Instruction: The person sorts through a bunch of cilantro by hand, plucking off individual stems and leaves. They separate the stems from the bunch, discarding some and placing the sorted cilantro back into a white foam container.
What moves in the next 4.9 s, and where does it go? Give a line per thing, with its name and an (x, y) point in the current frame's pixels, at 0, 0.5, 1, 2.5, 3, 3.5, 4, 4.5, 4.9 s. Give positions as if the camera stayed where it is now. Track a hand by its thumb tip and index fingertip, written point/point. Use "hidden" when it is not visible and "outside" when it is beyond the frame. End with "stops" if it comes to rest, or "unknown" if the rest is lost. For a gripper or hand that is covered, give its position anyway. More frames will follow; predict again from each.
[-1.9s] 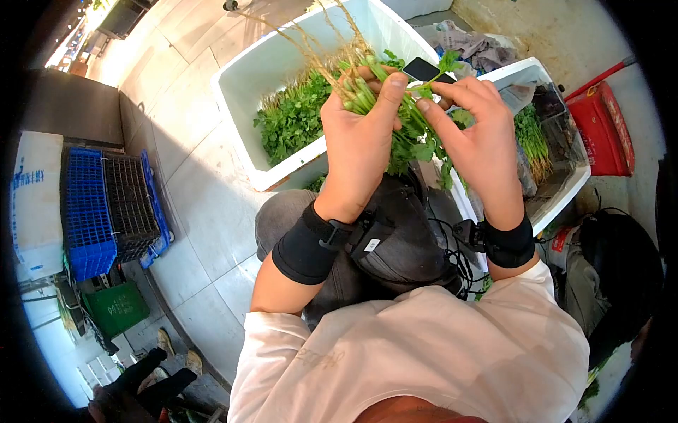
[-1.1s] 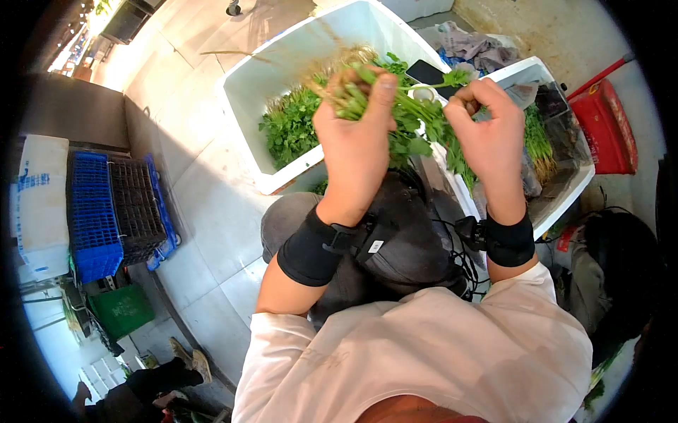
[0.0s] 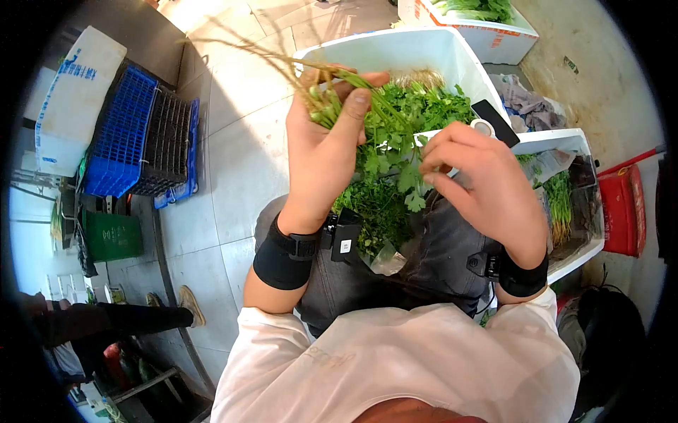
bunch of cilantro with roots: (366, 116) (382, 151) (369, 160) (378, 131) (398, 129) (423, 119) (446, 123) (459, 123) (457, 129)
left hand: (364, 85)/(353, 66) (402, 128)/(402, 115) (382, 107)/(390, 105) (394, 90)/(399, 70) (419, 97)/(426, 75) (446, 102)/(444, 81) (460, 114)/(470, 93) (485, 119)/(480, 104) (487, 122)/(481, 104)
right hand: (439, 180)/(442, 171) (411, 127)/(408, 103) (453, 93)/(444, 75) (384, 127)/(385, 91) (402, 132)/(401, 92) (435, 118)/(445, 94) (468, 128)/(476, 118) (536, 221)/(542, 202) (517, 235)/(518, 230)

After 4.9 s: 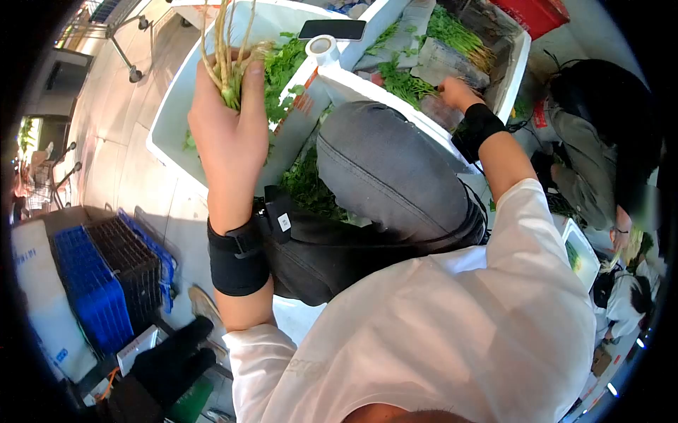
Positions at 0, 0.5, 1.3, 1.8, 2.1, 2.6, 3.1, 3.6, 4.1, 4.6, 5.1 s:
bunch of cilantro with roots: (242, 95) (294, 63) (275, 74) (237, 138) (226, 147) (222, 142) (219, 142) (217, 137) (223, 133) (216, 134) (224, 127)
thin cilantro sprig: hidden (418, 89) (337, 30) (231, 107) (230, 122) (225, 118) hidden hidden hidden hidden hidden
left hand: (257, 59)/(242, 51) (324, 42)/(314, 32) (290, 53)/(291, 44) (243, 107)/(241, 97) (207, 114)/(215, 106) (204, 105)/(213, 94) (202, 108)/(209, 98) (205, 105)/(213, 95) (222, 101)/(226, 92) (213, 102)/(220, 97) (226, 100)/(234, 99)
right hand: (443, 95)/(440, 90) (444, 98)/(446, 95) (370, 20)/(373, 16) (217, 83)/(219, 70) (219, 103)/(210, 93) (225, 100)/(220, 95) (221, 104)/(213, 92) (216, 99)/(216, 88) (211, 82)/(214, 73) (223, 88)/(219, 85) (211, 56)/(203, 53)

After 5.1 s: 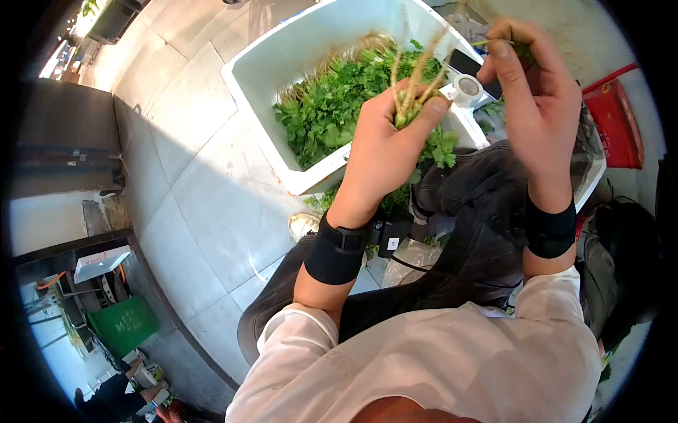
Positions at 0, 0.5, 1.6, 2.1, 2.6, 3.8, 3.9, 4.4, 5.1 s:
bunch of cilantro with roots: (413, 122) (380, 106) (390, 113) (389, 114) (398, 125) (391, 123) (390, 120) (392, 105) (427, 112)
left hand: (445, 101)/(441, 102) (377, 63)/(374, 57) (410, 74)/(405, 68) (407, 79)/(399, 72) (402, 73)/(400, 71) (359, 63)/(397, 53) (353, 63)/(393, 51) (377, 59)/(404, 79) (444, 92)/(432, 108)
right hand: (485, 56)/(479, 43) (455, 109)/(446, 87) (455, 76)/(444, 68) (483, 58)/(477, 42) (432, 106)/(421, 77) (434, 99)/(425, 87) (435, 92)/(429, 77) (445, 95)/(438, 74) (541, 127)/(540, 122)

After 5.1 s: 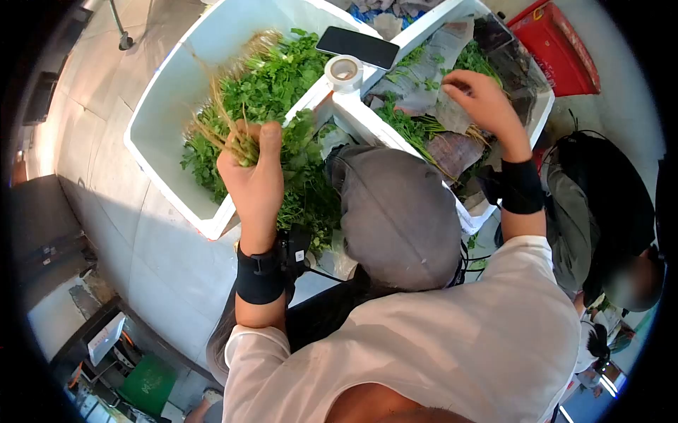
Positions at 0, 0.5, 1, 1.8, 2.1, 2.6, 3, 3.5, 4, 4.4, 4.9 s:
bunch of cilantro with roots: (260, 153) (305, 130) (332, 120) (283, 167) (238, 252) (239, 291) (244, 287) (231, 298) (244, 295) (239, 295) (231, 309)
thick cilantro plant with root: hidden hidden (415, 126) (383, 82) (287, 206) (214, 248) (243, 253) (243, 234) (237, 270) (227, 272) (216, 288)
left hand: (271, 119)/(268, 141) (322, 113)/(311, 125) (363, 113)/(353, 117) (324, 137)/(314, 114) (267, 220)/(261, 183) (215, 267)/(218, 251) (248, 275)/(253, 259) (228, 282)/(222, 262) (248, 283)/(239, 267) (232, 284)/(228, 271) (224, 286)/(220, 271)
right hand: (447, 84)/(446, 78) (432, 130)/(431, 125) (428, 142)/(429, 134) (425, 87)/(421, 64) (337, 196)/(303, 182) (217, 297)/(146, 239) (247, 261)/(222, 237) (245, 227)/(206, 207) (237, 267)/(207, 242) (232, 286)/(181, 259) (228, 295)/(180, 282)

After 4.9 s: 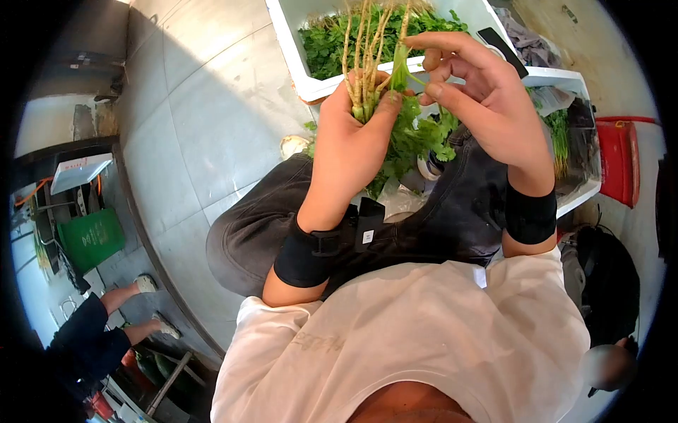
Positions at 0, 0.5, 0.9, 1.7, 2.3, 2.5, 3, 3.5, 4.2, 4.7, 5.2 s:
bunch of cilantro with roots: (383, 116) (384, 112) (385, 107) (379, 106) (384, 108) (395, 107) (404, 114) (397, 112) (388, 108) (399, 110) (382, 105)
left hand: (397, 92)/(394, 82) (386, 83)/(381, 76) (398, 83)/(385, 75) (393, 75)/(389, 65) (392, 75)/(394, 73) (400, 84)/(397, 84) (407, 90)/(407, 84) (403, 84)/(405, 86) (407, 86)/(407, 83) (411, 86)/(410, 87) (378, 74)/(380, 73)
right hand: (432, 86)/(408, 38) (434, 87)/(412, 56) (421, 99)/(410, 70) (429, 99)/(420, 85) (431, 96)/(427, 81) (435, 89)/(434, 73) (439, 79)/(441, 65) (432, 93)/(424, 69) (431, 98)/(426, 86) (437, 86)/(434, 75) (446, 80)/(434, 61)

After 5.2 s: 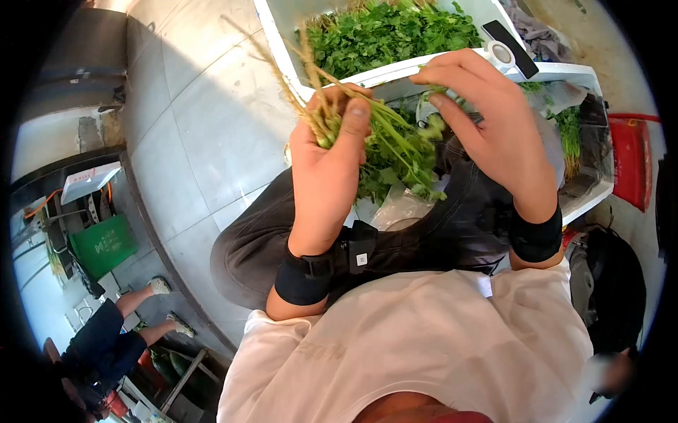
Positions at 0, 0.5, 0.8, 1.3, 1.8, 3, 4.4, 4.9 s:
bunch of cilantro with roots: (369, 132) (370, 135) (373, 139) (374, 139) (377, 141) (379, 139) (372, 143) (384, 155)
left hand: (361, 98)/(366, 94) (368, 98)/(370, 95) (378, 104)/(378, 96) (366, 99)/(372, 96) (380, 107)/(379, 104) (393, 115)/(382, 105) (399, 124)/(394, 116) (410, 160)/(409, 134)
right hand: (443, 97)/(427, 76) (414, 131)/(392, 91) (416, 127)/(396, 93) (417, 126)/(409, 115) (429, 136)/(426, 121) (425, 128)/(426, 114) (417, 118)/(420, 106) (429, 104)/(424, 84)

